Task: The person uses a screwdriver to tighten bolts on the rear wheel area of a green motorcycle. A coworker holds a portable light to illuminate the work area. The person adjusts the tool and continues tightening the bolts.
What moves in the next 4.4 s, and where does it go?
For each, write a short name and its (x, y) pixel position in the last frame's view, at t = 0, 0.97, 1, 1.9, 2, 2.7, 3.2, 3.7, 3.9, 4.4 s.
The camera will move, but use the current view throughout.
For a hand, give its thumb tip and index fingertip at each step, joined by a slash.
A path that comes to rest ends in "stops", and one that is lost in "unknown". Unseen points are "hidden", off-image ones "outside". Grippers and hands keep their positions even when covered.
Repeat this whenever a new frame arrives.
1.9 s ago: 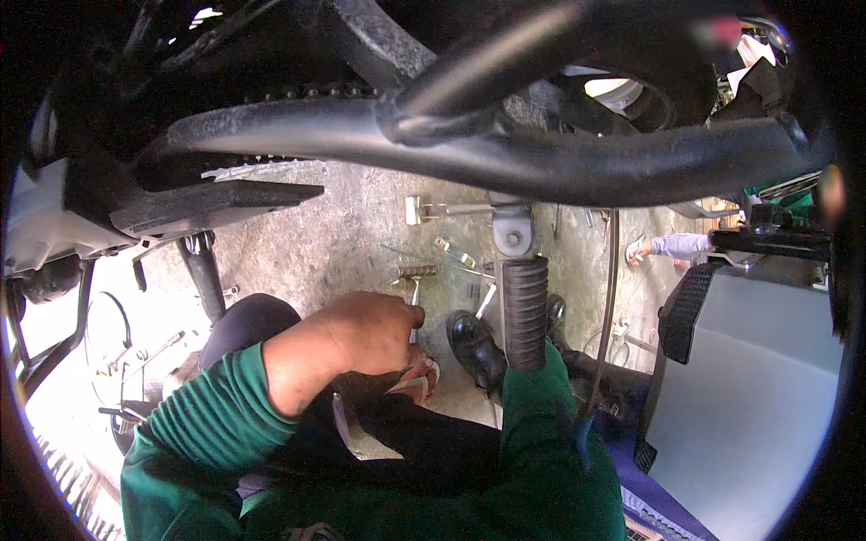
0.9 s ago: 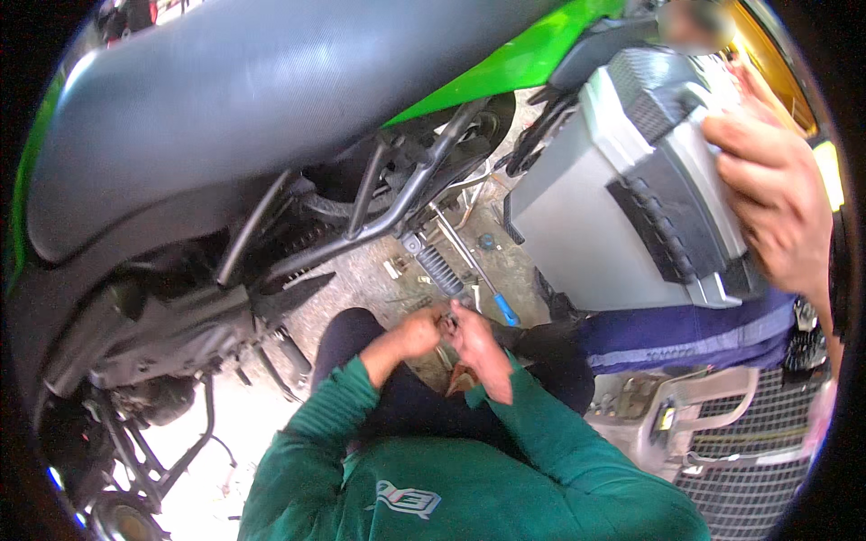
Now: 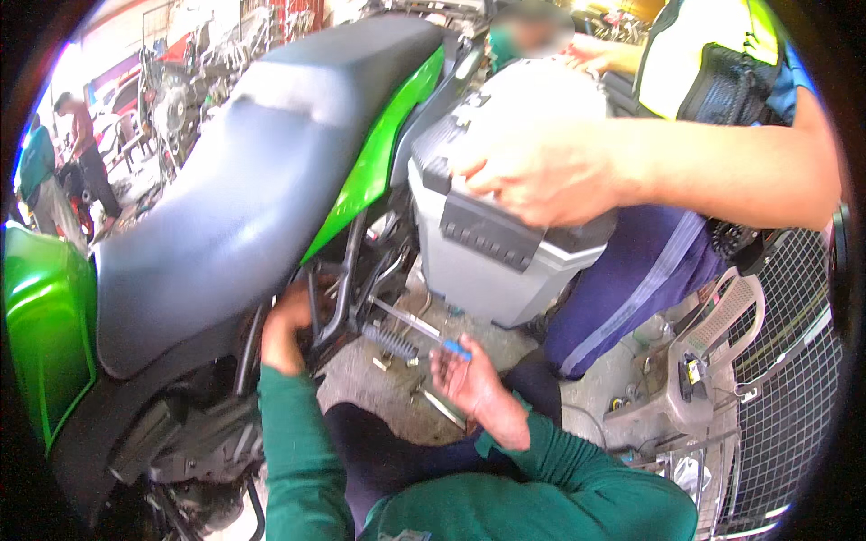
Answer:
blue T-handle hex key: (430, 333) (428, 329) (430, 328) (426, 325) (429, 324) (429, 326) (432, 329) (453, 350) (491, 381) (404, 374)
left hand: (331, 301)/(338, 281) (352, 312)/(360, 297) (352, 312)/(359, 297) (344, 316)/(356, 296) (345, 314)/(356, 299) (357, 314)/(357, 292) (357, 313)/(356, 295) (371, 311)/(359, 290) (370, 310)/(360, 285) (374, 311)/(372, 285)
right hand: (468, 334)/(440, 347) (474, 337)/(464, 330) (475, 336)/(468, 329) (481, 331)/(470, 328) (482, 327)/(475, 323) (467, 322)/(476, 337) (470, 325)/(472, 325) (485, 344)/(479, 335) (492, 357)/(479, 351) (443, 335)/(430, 328)

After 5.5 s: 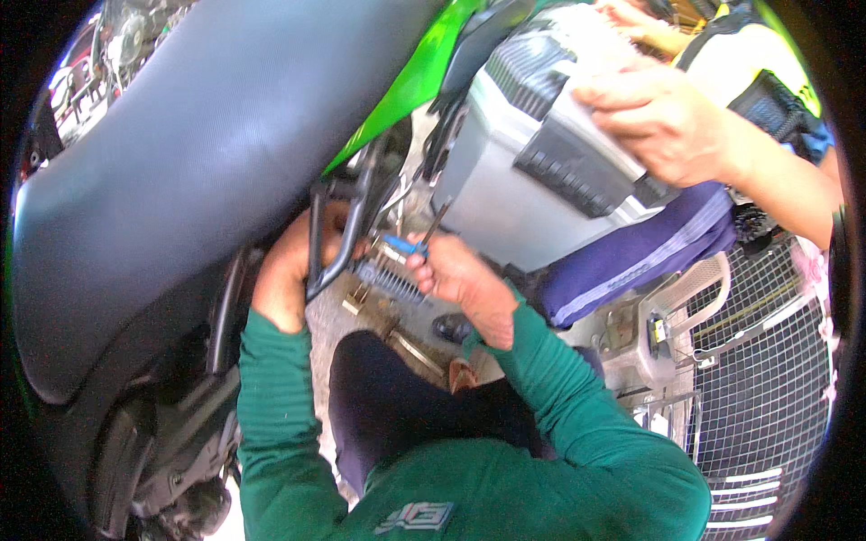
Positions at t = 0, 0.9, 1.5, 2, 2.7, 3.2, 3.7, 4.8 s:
blue T-handle hex key: (425, 239) (412, 236) (399, 268) (396, 279) (391, 286) (385, 285) (381, 276) (384, 288)
right hand: (416, 237)/(407, 242) (433, 188)/(395, 211) (344, 321)/(365, 324) (354, 378)/(349, 347) (366, 357)/(357, 337) (360, 365)/(356, 345) (370, 341)/(366, 332) (396, 292)/(395, 266)

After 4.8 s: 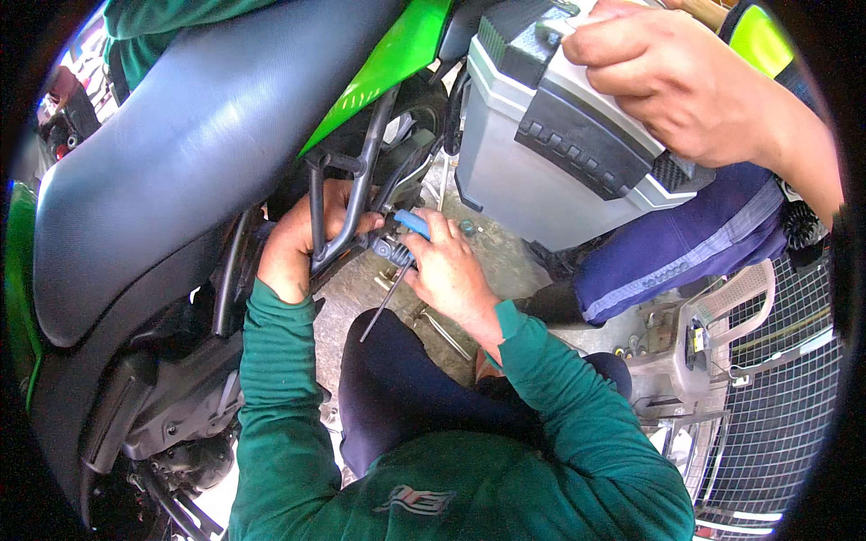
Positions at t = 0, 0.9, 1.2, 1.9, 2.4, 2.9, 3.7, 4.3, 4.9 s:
blue T-handle hex key: (403, 265) (449, 220) (429, 209) (417, 208) (406, 254) (413, 250) (420, 319) hidden hidden
right hand: (413, 270)/(413, 243) (418, 239)/(413, 222) (414, 231)/(412, 222) (414, 230)/(409, 210) (351, 333)/(353, 301) (372, 313)/(380, 282) (405, 172)/(413, 167) (404, 171)/(413, 158) (392, 184)/(400, 176)

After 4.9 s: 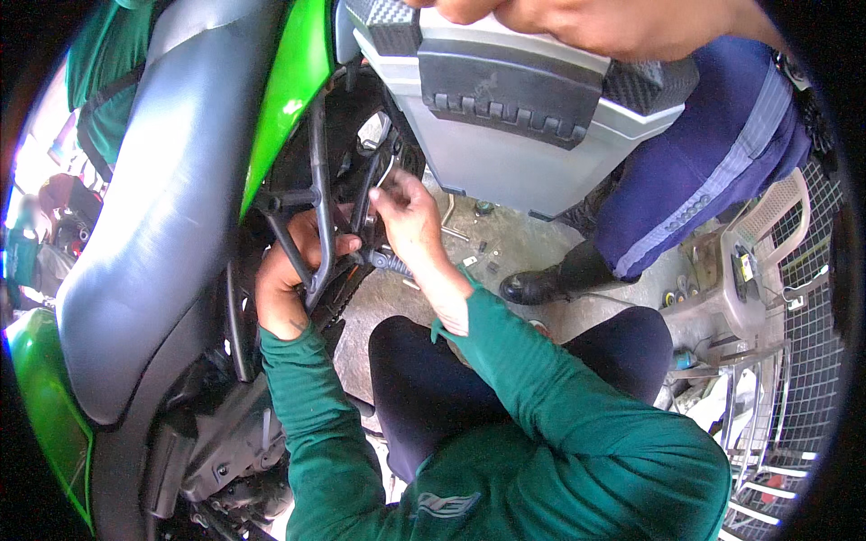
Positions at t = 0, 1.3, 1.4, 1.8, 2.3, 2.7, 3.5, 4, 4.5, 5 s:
blue T-handle hex key: hidden (478, 252) (487, 249) (466, 244) (450, 251) (446, 240) (448, 256) (448, 251) (443, 250) (480, 278)
left hand: (360, 246)/(359, 213) (362, 244)/(358, 214) (361, 245)/(357, 220) (362, 246)/(357, 212) (362, 248)/(359, 212) (363, 244)/(359, 218) (363, 246)/(363, 213) (347, 237)/(360, 213) (347, 221)/(356, 214) (351, 209)/(357, 210)
right hand: (373, 193)/(381, 181) (507, 256)/(503, 253) (522, 254)/(517, 250) (512, 256)/(507, 251) (499, 261)/(470, 257) (495, 282)/(469, 243) (493, 308)/(474, 243) (483, 282)/(465, 267) (500, 275)/(478, 248) (502, 269)/(504, 260)

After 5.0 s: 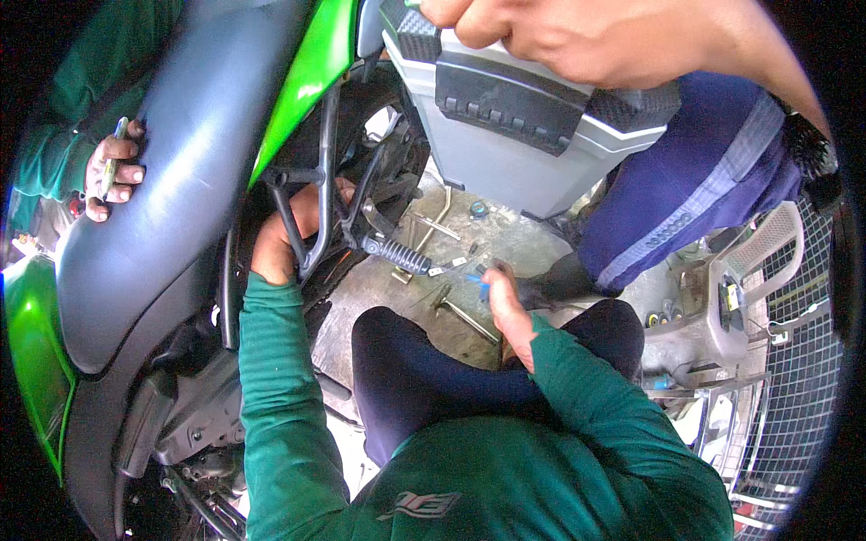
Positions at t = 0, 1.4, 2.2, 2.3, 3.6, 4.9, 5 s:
metal mounting bracket: (387, 184) (383, 168) stops
left hand: (351, 195)/(356, 198) (354, 213)/(363, 204) (352, 212)/(363, 203) (352, 212)/(362, 203) (342, 223)/(352, 205) (442, 335)/(438, 320) (451, 324)/(447, 309)
right hand: (489, 271)/(492, 263) (377, 177)/(390, 149) (378, 174)/(384, 154) (380, 173)/(385, 153) (375, 174)/(394, 147) (370, 174)/(375, 163) (372, 175)/(377, 167)

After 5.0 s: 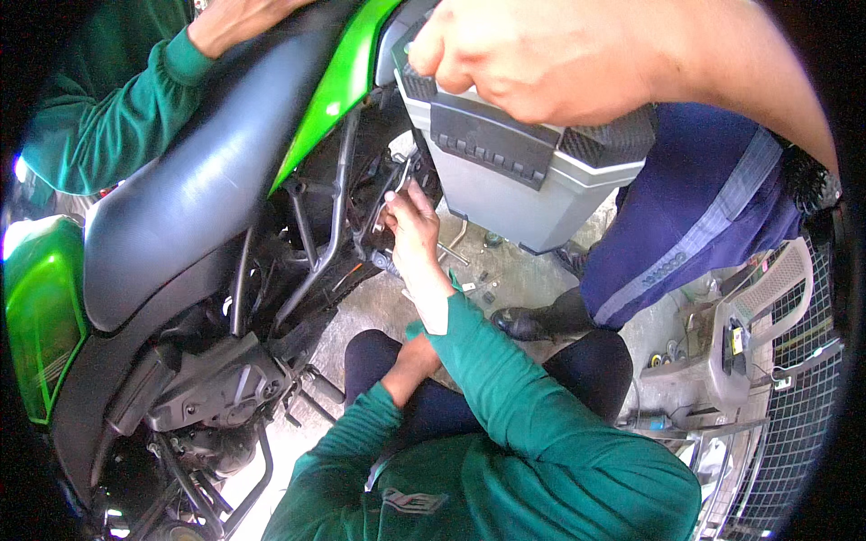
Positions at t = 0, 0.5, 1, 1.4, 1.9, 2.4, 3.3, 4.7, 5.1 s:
metal mounting bracket: (398, 189) (406, 178) (407, 174) hidden hidden hidden hidden (388, 193) hidden
left hand: (451, 344)/(449, 331) (408, 211)/(388, 170) (418, 178)/(403, 165) (426, 173)/(414, 173) (423, 177)/(412, 171) (413, 169)/(412, 166) (378, 137)/(398, 162) (349, 299)/(348, 280) (401, 192)/(379, 168)
right hand: (388, 195)/(393, 187) (394, 195)/(392, 186) (401, 197)/(393, 185) (419, 190)/(399, 183) (411, 191)/(403, 179) (399, 194)/(396, 179) (384, 196)/(382, 183) (451, 301)/(451, 308) (481, 337)/(484, 341)

